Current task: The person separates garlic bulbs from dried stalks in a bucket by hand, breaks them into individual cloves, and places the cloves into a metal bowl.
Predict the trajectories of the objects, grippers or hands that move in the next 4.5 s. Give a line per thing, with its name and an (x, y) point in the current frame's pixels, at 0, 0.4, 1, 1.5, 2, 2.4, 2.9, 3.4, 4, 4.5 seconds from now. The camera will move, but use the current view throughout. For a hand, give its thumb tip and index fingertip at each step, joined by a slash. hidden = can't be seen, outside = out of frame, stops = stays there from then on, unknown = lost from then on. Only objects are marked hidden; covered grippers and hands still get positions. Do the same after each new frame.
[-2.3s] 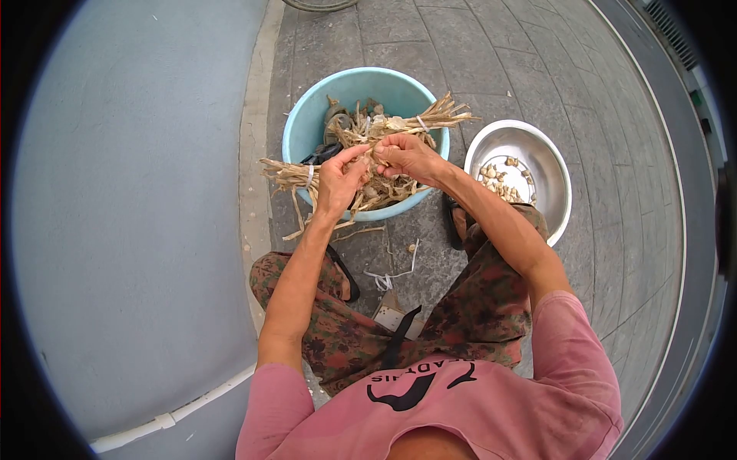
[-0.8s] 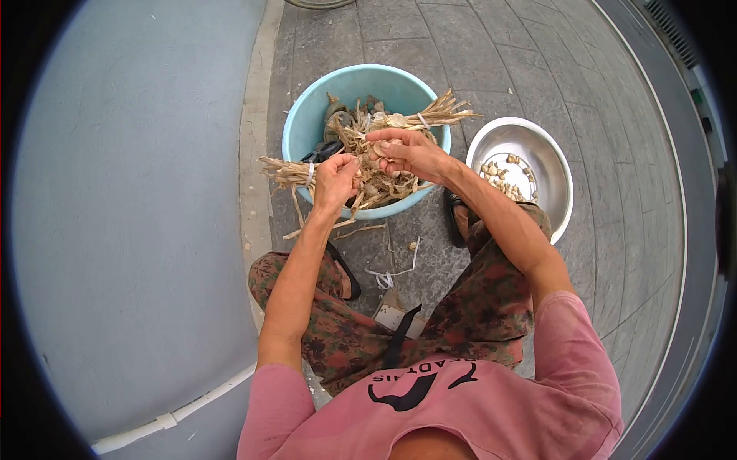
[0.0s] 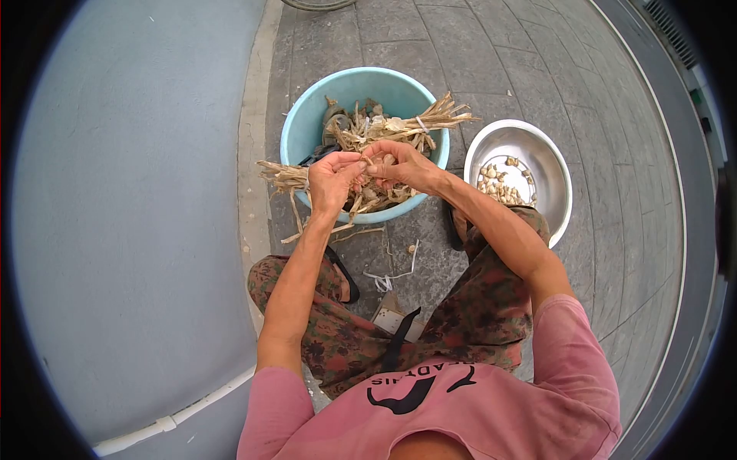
small garlic bulb: (367, 164) (373, 156) (371, 161) (372, 155) (367, 158) (371, 163) (373, 163) (377, 153) (369, 165) hidden
left hand: (363, 163)/(361, 157) (361, 161)/(363, 154) (367, 166)/(368, 161) (362, 160)/(361, 150) (369, 163)/(365, 151) (372, 164)/(371, 153) (371, 164)/(369, 164) (357, 154)/(357, 149) (368, 170)/(369, 165) (361, 184)/(376, 169)
right hand: (370, 164)/(366, 163) (379, 152)/(372, 159) (373, 159)/(365, 162) (381, 147)/(375, 145) (371, 157)/(368, 156) (375, 153)/(371, 162) (374, 155)/(372, 172) (383, 147)/(374, 162) (373, 165)/(374, 178) (480, 160)/(478, 158)

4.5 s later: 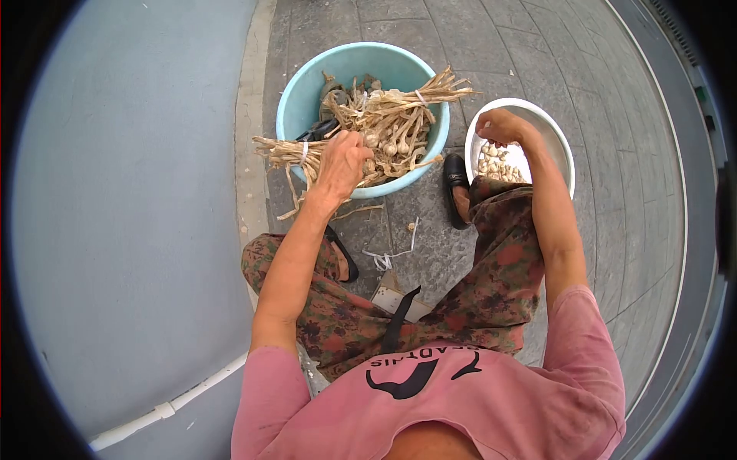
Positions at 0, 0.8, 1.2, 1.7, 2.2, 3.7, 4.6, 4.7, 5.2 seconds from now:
small garlic bulb: hidden hidden hidden hidden (376, 136) (355, 114) (344, 133) (358, 126) (368, 123)
left hand: (358, 158)/(373, 142) (376, 139)/(375, 145) (380, 144)/(387, 145) (358, 140)/(354, 134) (372, 143)/(367, 128) (361, 119)/(363, 113) (356, 129)/(353, 126) (357, 127)/(355, 123) (358, 120)/(361, 120)
right hand: (482, 135)/(480, 133) (427, 100)/(424, 82) (383, 138)/(384, 141) (468, 126)/(470, 123) (391, 134)/(390, 133) (372, 115)/(372, 108) (383, 109)/(365, 93) (370, 127)/(366, 119) (372, 117)/(369, 124)

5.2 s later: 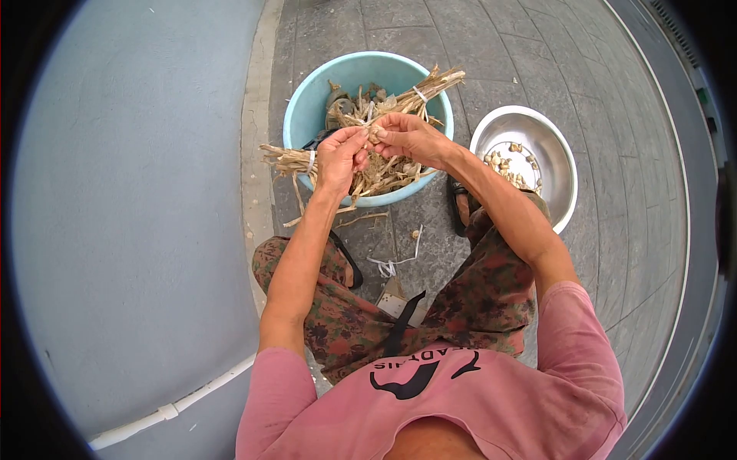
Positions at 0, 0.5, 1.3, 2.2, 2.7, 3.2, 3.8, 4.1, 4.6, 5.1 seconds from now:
tied bundle of dried garlic stalks: (403, 103) (403, 103) (403, 103) (403, 103) (403, 103) (406, 104) (404, 112) (408, 108) (417, 115) (413, 109)
small garlic bulb: hidden hidden hidden hidden hidden (391, 138) (387, 148) (380, 134) (383, 130) (376, 113)
left hand: (364, 130)/(368, 130) (370, 141)/(362, 129) (363, 144)/(362, 137) (370, 149)/(371, 147) (375, 153)/(379, 152) (393, 152)/(384, 137) (390, 156)/(381, 149) (388, 138)/(378, 135) (393, 139)/(388, 122) (379, 103)/(384, 113)
right hand: (378, 128)/(375, 134) (383, 127)/(379, 125) (390, 127)/(378, 124) (486, 143)/(489, 141) (417, 139)/(406, 138) (402, 128)/(397, 122) (395, 143)/(388, 139) (388, 128)/(386, 125) (394, 126)/(396, 127) (389, 114)/(392, 124)

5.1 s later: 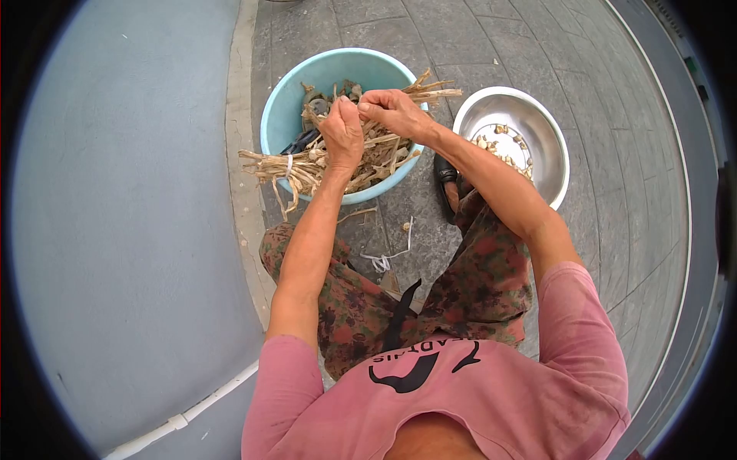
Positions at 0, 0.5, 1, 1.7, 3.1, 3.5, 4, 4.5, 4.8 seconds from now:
small garlic bulb: (347, 109) (338, 122) (327, 139) (350, 155) (346, 138) (359, 133) (348, 138) (358, 124) (355, 133)
left hand: (348, 99)/(355, 108) (324, 107)/(343, 112) (322, 125)/(330, 125) (352, 144)/(358, 143) (335, 127)/(345, 136) (356, 134)/(359, 134) (345, 138)/(344, 136) (341, 144)/(351, 146) (344, 137)/(345, 125)
right hand: (360, 109)/(364, 118) (359, 111)/(358, 106) (364, 136)/(358, 130) (399, 161)/(393, 160) (345, 140)/(349, 134) (363, 132)/(363, 126) (352, 138)/(358, 135) (358, 117)/(352, 123) (358, 129)/(359, 134)

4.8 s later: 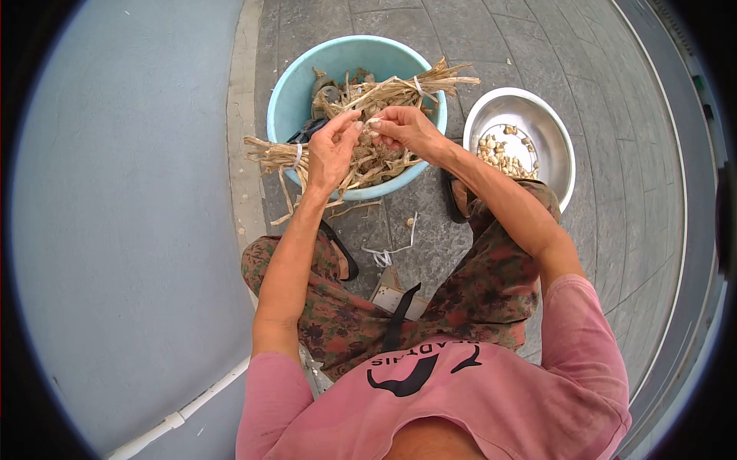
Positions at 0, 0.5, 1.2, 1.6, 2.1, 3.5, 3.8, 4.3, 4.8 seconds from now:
tied bundle of dried garlic stalks: (398, 90) (398, 90) (398, 90) (398, 90) (398, 90) (398, 90) (401, 90) (409, 96) (412, 107)
pale garlic bulb: hidden hidden hidden hidden hidden hidden (375, 129) (368, 134) (352, 112)
left hand: (358, 129)/(359, 116) (355, 132)/(354, 125) (353, 126)/(359, 130) (362, 128)/(365, 125) (365, 128)/(368, 124) (370, 150)/(373, 139) (376, 134)/(373, 119) (372, 142)/(365, 122) (363, 116)/(353, 103)
right hand: (374, 122)/(374, 127) (376, 129)/(372, 119) (371, 131)/(362, 125) (373, 128)/(363, 116) (377, 125)/(367, 116) (410, 135)/(407, 135) (404, 117)/(398, 112) (377, 135)/(376, 127) (363, 104)/(366, 114)

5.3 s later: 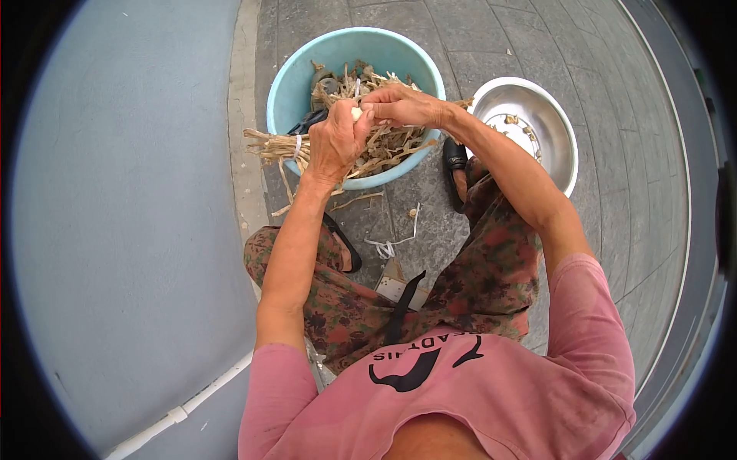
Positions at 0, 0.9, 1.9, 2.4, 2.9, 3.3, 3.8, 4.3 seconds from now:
tied bundle of dried garlic stalks: (412, 105) (409, 91) (413, 104) (410, 115) (406, 128) (402, 140) (406, 88) (406, 88)
pale garlic bulb: (356, 114) (332, 110) hidden hidden hidden hidden (323, 155) (356, 100)
left hand: (369, 112)/(355, 106) (349, 102)/(350, 93) (347, 123)/(341, 130) (326, 156)/(325, 161) (326, 201)/(322, 206) (320, 201)/(313, 204) (329, 161)/(325, 145) (351, 99)/(351, 96)
right hand: (363, 107)/(375, 123) (365, 94)/(366, 93) (346, 117)/(340, 126) (347, 108)/(334, 115) (265, 296)/(261, 296) (286, 214)/(282, 220) (329, 138)/(326, 146) (367, 86)/(355, 87)

